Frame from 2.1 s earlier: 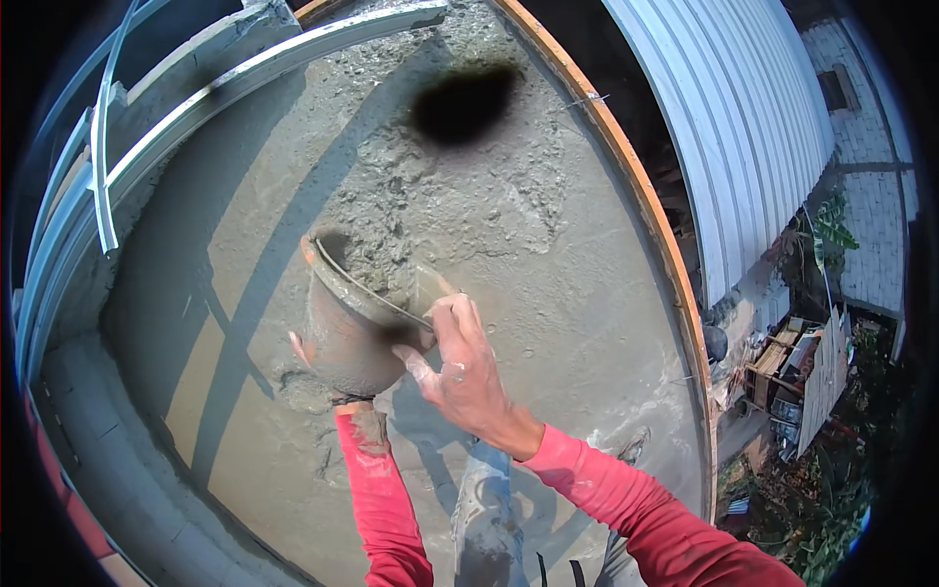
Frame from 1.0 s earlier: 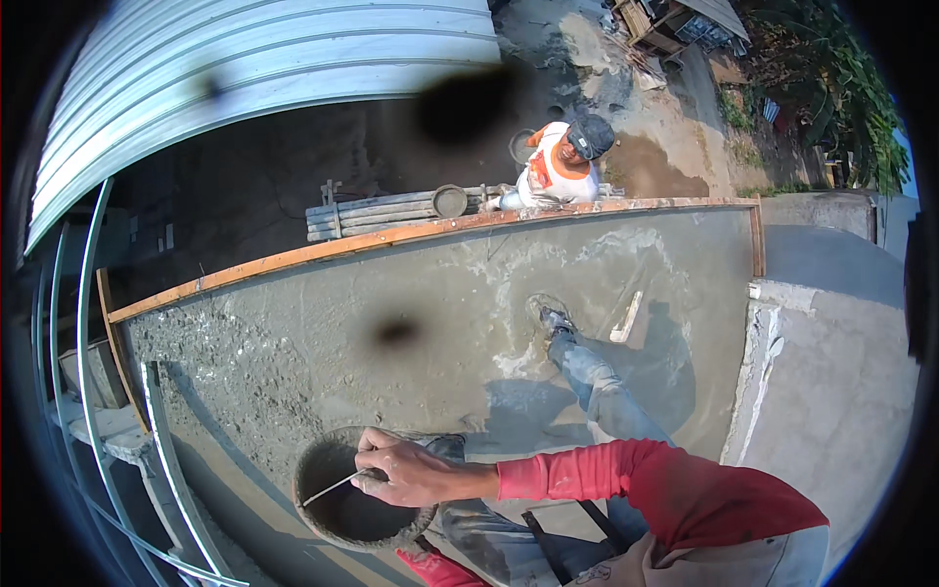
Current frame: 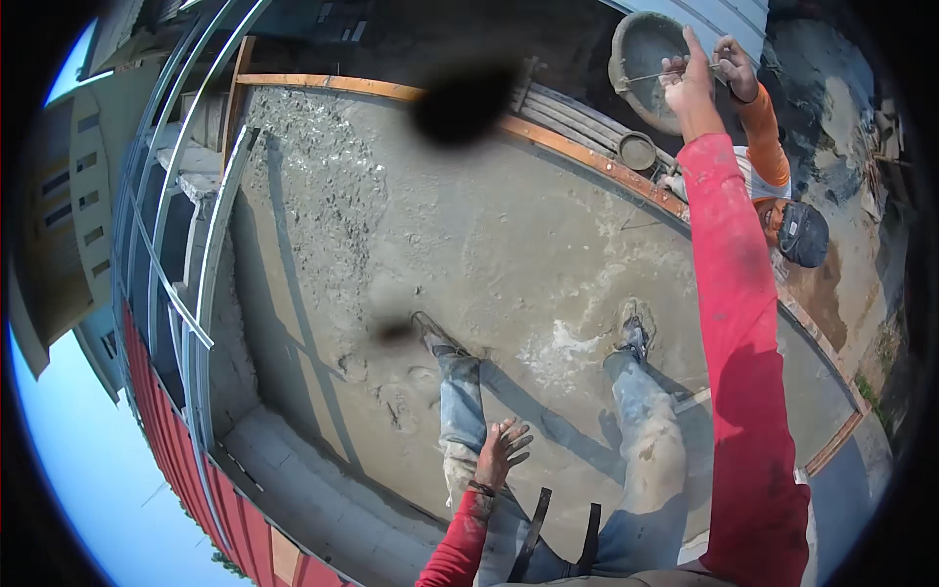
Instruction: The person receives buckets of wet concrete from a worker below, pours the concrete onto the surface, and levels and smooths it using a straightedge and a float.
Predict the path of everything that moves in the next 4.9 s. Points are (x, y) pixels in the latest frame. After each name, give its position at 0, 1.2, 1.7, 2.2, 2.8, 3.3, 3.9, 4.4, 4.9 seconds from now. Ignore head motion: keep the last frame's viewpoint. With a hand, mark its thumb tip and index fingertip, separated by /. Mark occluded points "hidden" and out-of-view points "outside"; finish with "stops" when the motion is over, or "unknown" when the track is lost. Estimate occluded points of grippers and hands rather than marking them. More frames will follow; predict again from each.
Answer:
cement-coated orange bucket: (654, 70) (342, 384) (320, 393) (289, 397) hidden hidden hidden hidden hidden
cement-coated orange bucket: (637, 151) (637, 151) (637, 151) (637, 151) (637, 151) (637, 151) (607, 84) (479, 126) (407, 291)
left hand: (492, 421)/(513, 415) (347, 395)/(356, 370) (296, 408)/(323, 419) (306, 417)/(313, 411) (383, 332)/(434, 319) (486, 379)/(508, 376) (522, 408)/(520, 402) (505, 353)/(540, 350) (427, 286)/(459, 259)
right hand: (683, 35)/(685, 51) (331, 390)/(328, 375) (317, 375)/(331, 356) (267, 387)/(264, 379) unknown

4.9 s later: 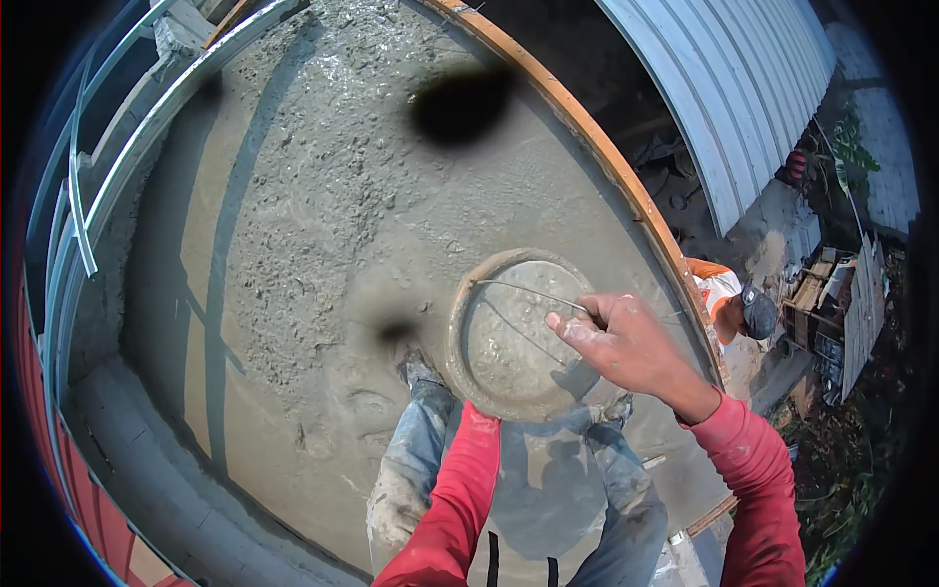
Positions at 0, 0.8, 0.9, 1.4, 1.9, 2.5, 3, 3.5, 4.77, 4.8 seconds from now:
cement-coated orange bucket: (524, 335) (368, 170) (368, 163) (393, 360) hidden hidden hidden hidden hidden hidden
long concrete float with handle: (644, 459) (644, 459) (644, 459) (644, 459) (644, 459) (627, 456) (681, 491) (398, 173) (274, 72) (274, 76)
left hand: (458, 313)/(505, 294) (303, 136)/(265, 174) (311, 134)/(269, 166) (296, 380)/(312, 349) (604, 420)/(580, 396) (360, 533)/(328, 500) (290, 475)/(285, 452) (197, 353)/(190, 335) (147, 163)/(127, 155) (147, 165)/(127, 156)
right hand: (557, 326)/(603, 341) (422, 155)/(464, 151) (418, 162)/(462, 157) (482, 412)/(507, 382) (867, 443)/(867, 449) (624, 451)/(619, 454) (676, 485)/(689, 485) (438, 203)/(439, 172) (257, 66)/(265, 57) (256, 70)/(262, 60)

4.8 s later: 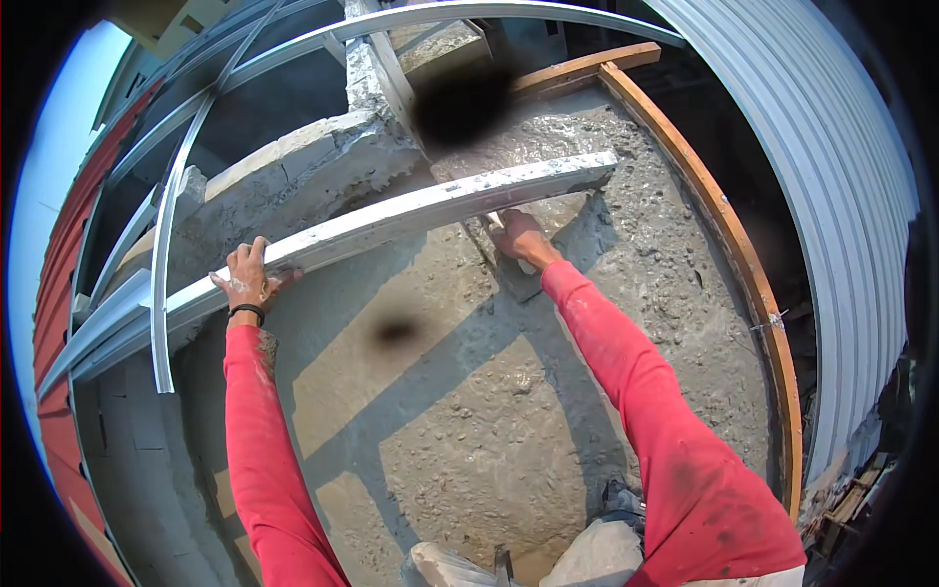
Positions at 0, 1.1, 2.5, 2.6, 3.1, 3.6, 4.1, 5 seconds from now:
long concrete float with handle: (502, 235) (528, 210) (624, 159) (630, 158) (638, 183) (631, 162) (639, 188) (590, 268)
left hand: (293, 275)/(265, 239) (286, 279)/(262, 245) (282, 279)/(259, 246) (281, 278)/(258, 245) (277, 277)/(257, 245) (276, 277)/(255, 244) (286, 274)/(267, 243) (316, 266)/(287, 240)
right hand: (493, 226)/(500, 210) (521, 208)/(529, 209) (633, 156)/(635, 139) (632, 155)/(635, 137) (642, 171)/(651, 160) (626, 147)/(629, 131) (639, 163)/(645, 150) (586, 285)/(608, 263)

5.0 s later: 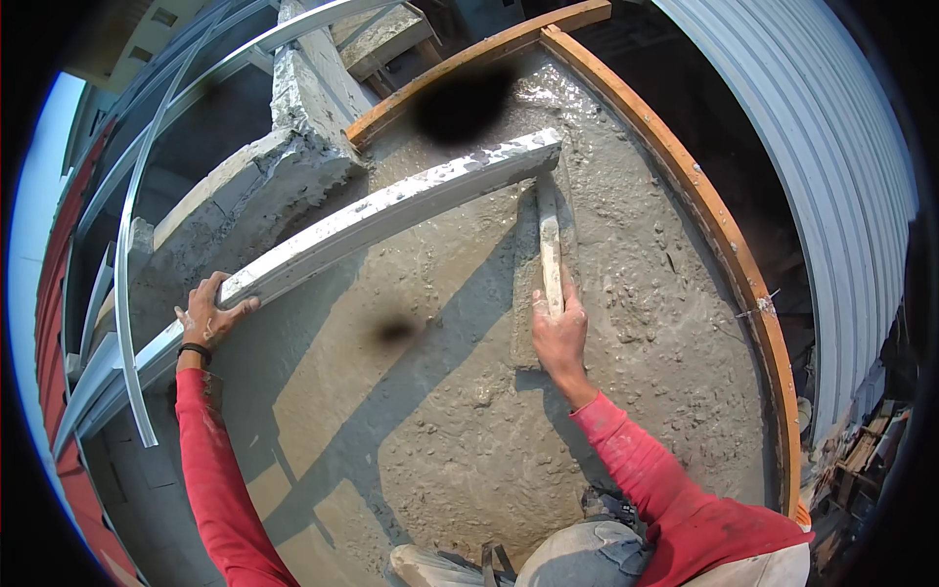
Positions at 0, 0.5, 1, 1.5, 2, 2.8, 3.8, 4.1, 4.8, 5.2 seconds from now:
long concrete float with handle: (546, 264) (458, 192) (431, 218) (377, 277) (501, 233) (594, 179) (604, 189) (679, 300) (617, 156) (650, 186)
left hand: (257, 304)/(229, 280) (318, 261)/(285, 252) (312, 260)/(282, 250) (316, 262)/(281, 247) (313, 260)/(284, 253) (309, 264)/(280, 261) stops
right hand: (539, 288)/(564, 258) (431, 190)/(436, 187) (412, 223)/(423, 218) (381, 297)/(390, 278) (481, 242)/(501, 215) (593, 170)/(598, 147) (610, 171)/(620, 156) (699, 322)/(710, 299) (613, 132)/(618, 116) (670, 186)/(673, 169)

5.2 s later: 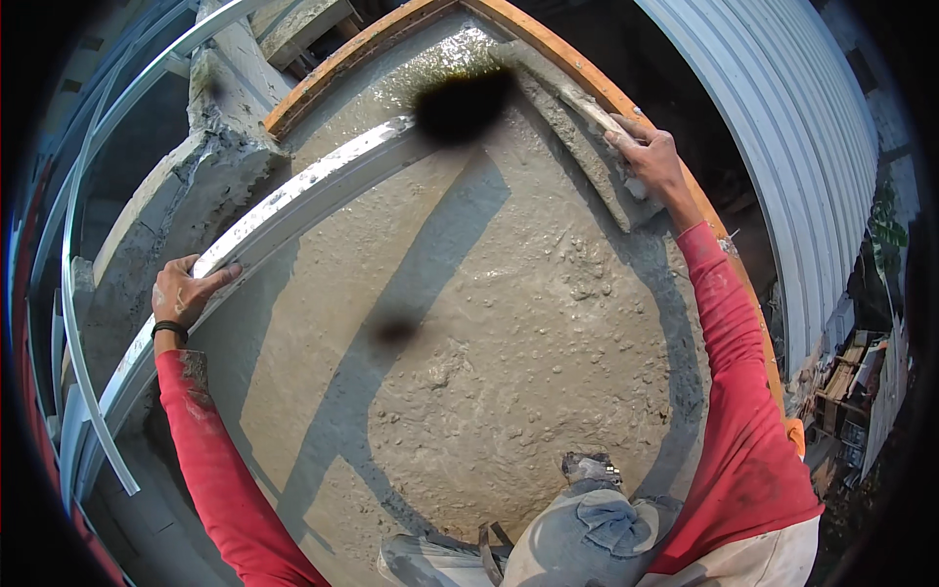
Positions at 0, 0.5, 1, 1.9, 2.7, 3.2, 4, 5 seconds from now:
long concrete float with handle: (587, 135) (526, 230) (650, 284) (634, 283) (652, 283) (446, 259) (613, 316) (397, 445)
left hand: (235, 265)/(208, 269) (234, 261)/(210, 264) (228, 253)/(207, 253) (218, 281)/(173, 243) (395, 523)/(371, 505) (440, 525)/(412, 506) (439, 544)/(406, 520) outside
right hand: (609, 133)/(611, 116) (569, 236)/(560, 203) (660, 292)/(671, 265) (644, 285)/(656, 261) (670, 298)/(681, 274) (457, 245)/(461, 218) (631, 335)/(644, 306) (426, 453)/(410, 427)

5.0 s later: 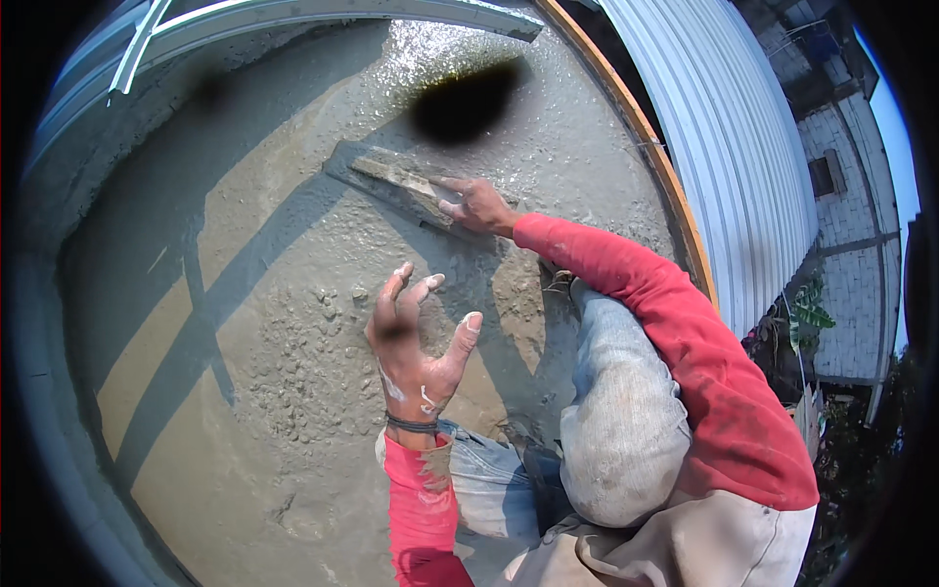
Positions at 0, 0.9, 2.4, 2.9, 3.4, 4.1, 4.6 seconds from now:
long concrete float with handle: (411, 191) (491, 207) (384, 183) (323, 374) (294, 200) (261, 288) (296, 312)
left hand: (478, 316)/(433, 274) (538, 295)/(492, 264) (603, 403)/(566, 353) (585, 448)/(529, 403) (447, 570)/(418, 547) (448, 552)/(433, 542) (441, 540)/(425, 527)
right hand: (438, 200)/(432, 174) (502, 232)/(509, 212) (392, 177)/(399, 160) (360, 354)/(335, 342) (305, 201)/(295, 180) (254, 280)/(250, 256) (319, 333)/(309, 306)

